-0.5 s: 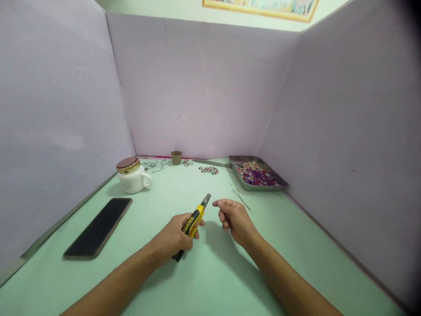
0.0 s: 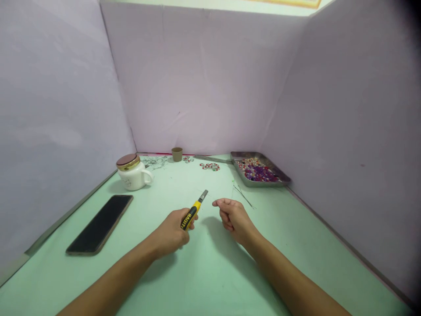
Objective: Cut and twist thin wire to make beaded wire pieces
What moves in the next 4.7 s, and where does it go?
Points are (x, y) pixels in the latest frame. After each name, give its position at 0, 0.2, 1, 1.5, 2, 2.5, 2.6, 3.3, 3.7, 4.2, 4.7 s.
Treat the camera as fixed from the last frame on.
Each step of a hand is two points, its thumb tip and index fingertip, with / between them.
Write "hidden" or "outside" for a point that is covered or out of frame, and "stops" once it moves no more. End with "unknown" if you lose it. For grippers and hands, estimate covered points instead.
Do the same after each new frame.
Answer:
yellow and black pliers: (193, 213) (188, 210) (188, 208) (184, 206) (186, 208) (182, 208) (185, 210) (161, 191) (185, 202) (173, 195) (170, 193)
long thin wire: (214, 203) (214, 201) (216, 203) (218, 201) (215, 203) (219, 203) (218, 203) (211, 228) (205, 240) (201, 234) (213, 212)
left hand: (185, 241)/(197, 224) (180, 237)/(191, 224) (179, 232)/(192, 222) (175, 229)/(189, 216) (177, 229)/(189, 219) (170, 230)/(182, 218) (175, 233)/(187, 222) (165, 206)/(169, 196) (194, 215)/(191, 217) (182, 205)/(179, 208) (178, 204)/(179, 203)
right hand: (217, 202)/(214, 205) (218, 201)/(215, 204) (218, 203)/(217, 205) (222, 203)/(220, 204) (219, 207)/(217, 206) (222, 205)/(220, 206) (222, 206)/(220, 206) (218, 229)/(217, 233) (209, 260)/(208, 268) (202, 235)/(204, 249) (212, 213)/(216, 224)

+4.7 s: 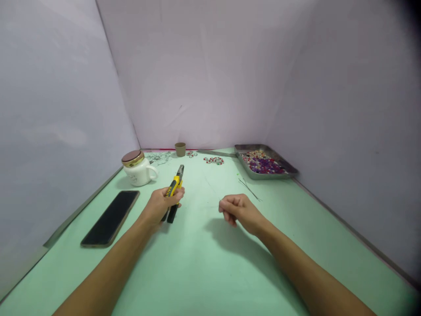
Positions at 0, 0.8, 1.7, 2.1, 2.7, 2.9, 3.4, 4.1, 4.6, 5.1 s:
yellow and black pliers: (175, 187) (197, 209) (176, 193) (186, 204) (189, 204) (189, 202) (176, 190) (183, 197) (183, 197) (187, 201)
left hand: (184, 197)/(184, 196) (190, 228)/(192, 221) (175, 213)/(177, 206) (178, 225)/(181, 217) (182, 224)/(189, 218) (180, 220)/(186, 213) (172, 211)/(174, 202) (174, 219)/(179, 209) (179, 216)/(184, 209) (184, 222)/(188, 215)
right hand: (218, 205)/(222, 216) (226, 203)/(230, 213) (225, 205)/(229, 215) (225, 204)/(229, 214) (224, 204)/(228, 213) (223, 207)/(226, 216) (225, 202)/(228, 211) (224, 203)/(229, 212) (222, 206)/(226, 216) (223, 205)/(227, 215)

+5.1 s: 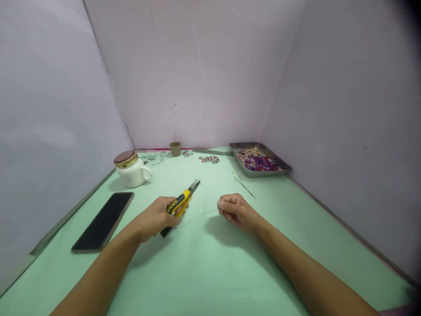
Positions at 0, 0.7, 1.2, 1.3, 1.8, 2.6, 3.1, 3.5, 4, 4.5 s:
yellow and black pliers: (182, 201) (181, 201) (179, 201) (166, 189) (191, 210) (190, 212) (190, 213) (184, 206) (181, 205) (175, 202)
left hand: (180, 223)/(183, 216) (176, 223)/(177, 216) (172, 217)/(175, 211) (162, 208)/(167, 199) (180, 234)/(186, 225) (177, 236)/(183, 229) (182, 231)/(182, 230) (180, 228)/(180, 221) (178, 225)/(180, 219) (172, 222)/(172, 213)
right hand: (218, 204)/(222, 214) (218, 203)/(222, 214) (219, 204)/(223, 214) (221, 204)/(225, 214) (221, 202)/(225, 212) (222, 206)/(228, 215) (223, 208)/(233, 215) (224, 203)/(228, 212) stops

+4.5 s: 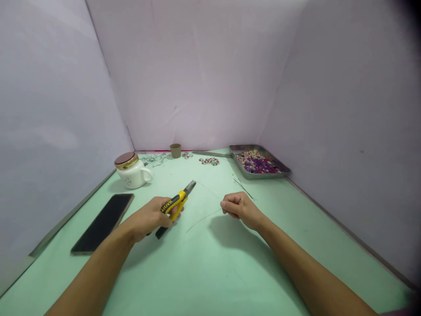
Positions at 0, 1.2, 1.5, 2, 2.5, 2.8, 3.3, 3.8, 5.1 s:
yellow and black pliers: (176, 203) (177, 201) (176, 201) (194, 214) (192, 213) (182, 205) (175, 202) (175, 209) (175, 209)
long thin wire: (221, 205) (221, 204) (218, 207) (220, 206) (220, 206) (221, 206) (226, 209) (213, 232) (201, 228)
left hand: (173, 224)/(173, 215) (175, 221)/(174, 214) (171, 220)/(172, 215) (186, 238)/(187, 231) (184, 235)/(184, 228) (178, 226)/(174, 219) (174, 214)/(170, 212) (205, 237)/(207, 245) (200, 227)/(200, 229)
right hand: (222, 205)/(227, 215) (221, 202)/(227, 212) (219, 207)/(225, 217) (221, 203)/(226, 213) (220, 204)/(227, 214) (221, 205)/(227, 215) (230, 210)/(242, 215) (218, 239)/(225, 243) (202, 227)/(206, 233)

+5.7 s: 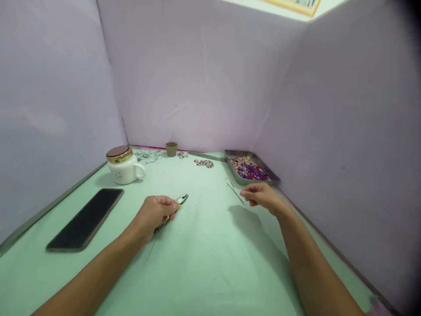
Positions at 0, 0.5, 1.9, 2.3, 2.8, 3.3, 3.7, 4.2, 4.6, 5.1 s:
long thin wire: (176, 211) (191, 223) (191, 223) (188, 226) (191, 234) (191, 235) (191, 234) (193, 237) (186, 231) (187, 235)
left hand: (181, 206)/(175, 215) (192, 219)/(187, 225) (190, 224)/(191, 225) (190, 221)/(189, 223) (194, 223)/(191, 227) (195, 223)/(191, 227) (194, 221)/(191, 226) (194, 221)/(193, 219) (189, 222)/(189, 224) (188, 227)/(190, 229)
right hand: (240, 195)/(242, 198) (238, 194)/(236, 194) (229, 181)/(228, 187) (204, 225)/(204, 231) (201, 226)/(205, 234) (201, 226)/(205, 234) (201, 227)/(204, 235) (201, 228)/(204, 239) (199, 231)/(199, 234) (199, 231)/(202, 243)

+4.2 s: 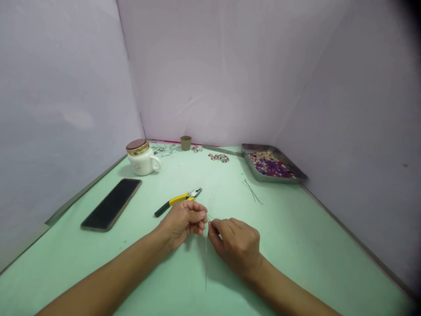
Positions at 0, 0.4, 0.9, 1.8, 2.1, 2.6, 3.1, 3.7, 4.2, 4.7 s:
long thin wire: (207, 230) (200, 224) (201, 227) (197, 233) (205, 230) (215, 234) (211, 235) (213, 238) (213, 235) (200, 236)
left hand: (208, 215)/(207, 213) (203, 216)/(203, 217) (202, 220)/(204, 222) (208, 221)/(209, 215) (205, 226)/(206, 229) (203, 224)/(202, 229) (201, 217)/(200, 223) (200, 214)/(200, 220) (208, 214)/(208, 213) (204, 221)/(207, 223)
right hand: (215, 222)/(218, 234) (213, 225)/(213, 228) (213, 225)/(216, 237) (211, 222)/(212, 220) (217, 216)/(215, 213) (216, 212)/(218, 218) (216, 213)/(216, 215) (218, 213)/(219, 217) (218, 208)/(218, 212) (213, 219)/(209, 217)

